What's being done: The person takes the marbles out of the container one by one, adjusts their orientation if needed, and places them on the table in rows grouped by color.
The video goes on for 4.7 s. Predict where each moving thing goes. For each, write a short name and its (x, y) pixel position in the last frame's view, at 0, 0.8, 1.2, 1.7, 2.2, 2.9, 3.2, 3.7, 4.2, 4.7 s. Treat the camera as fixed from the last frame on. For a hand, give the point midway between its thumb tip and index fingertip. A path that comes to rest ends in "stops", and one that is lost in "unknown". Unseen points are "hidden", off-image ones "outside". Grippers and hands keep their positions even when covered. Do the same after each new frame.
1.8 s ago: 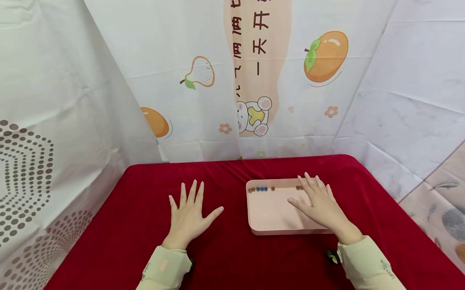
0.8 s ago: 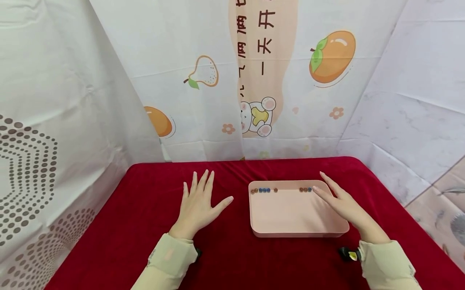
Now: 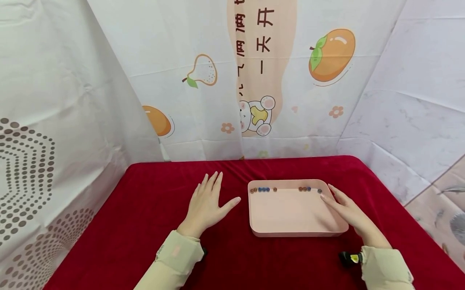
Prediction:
left hand: (228, 186) (242, 185) (250, 184) (261, 183) (270, 181) (274, 178) (269, 180) (272, 183) (275, 185) (276, 189)
right hand: (327, 192) (330, 208) stops

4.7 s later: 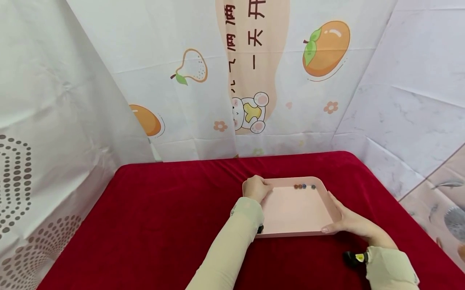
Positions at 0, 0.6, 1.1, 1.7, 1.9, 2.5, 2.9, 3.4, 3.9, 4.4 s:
left hand: (271, 188) (274, 190) (275, 190) (271, 191) (272, 192) (271, 190) (276, 189) (288, 180) (288, 176) (284, 179)

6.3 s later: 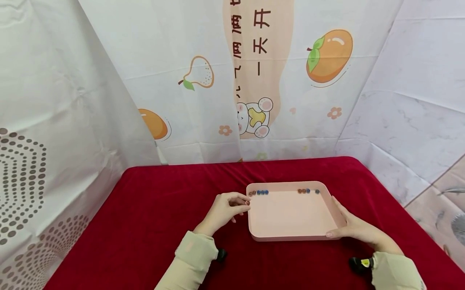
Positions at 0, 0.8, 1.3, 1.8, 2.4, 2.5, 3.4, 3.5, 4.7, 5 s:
brown marble: (248, 203) (241, 209) (239, 213) (238, 216) stops
left hand: (249, 207) (242, 212) (240, 217) (239, 220) (238, 221) (238, 222) (235, 214) (235, 211) (247, 193) (251, 186)

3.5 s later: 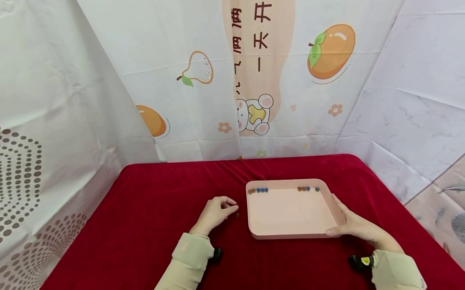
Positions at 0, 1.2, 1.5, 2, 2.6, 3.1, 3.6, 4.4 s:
left hand: (235, 209) (247, 191) (251, 184) (256, 176) (263, 176) (270, 176) (271, 178) (271, 184)

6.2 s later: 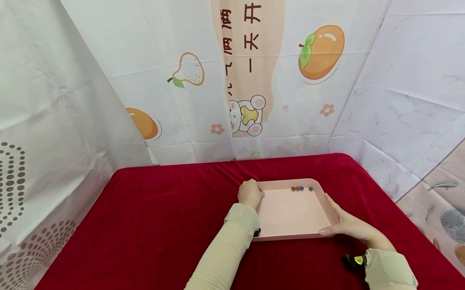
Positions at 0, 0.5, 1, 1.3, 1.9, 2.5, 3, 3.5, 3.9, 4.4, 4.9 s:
blue marble: hidden hidden hidden (265, 189) (270, 181) (275, 174) (275, 172) (270, 174) (264, 177) (252, 183) (241, 190)
left hand: (261, 195) (261, 197) (261, 195) (265, 191) (271, 184) (278, 177) (278, 174) (273, 176) (268, 179) (256, 186) (243, 194)

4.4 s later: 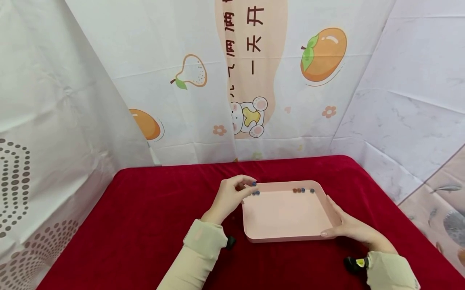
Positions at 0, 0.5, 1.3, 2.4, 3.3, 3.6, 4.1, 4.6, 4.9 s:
blue marble: (254, 184) (243, 191) (238, 197) (233, 202) (233, 207) stops
left hand: (258, 187) (244, 195) (239, 200) (233, 205) (233, 211) (233, 212) (232, 212) (232, 207) (234, 197)

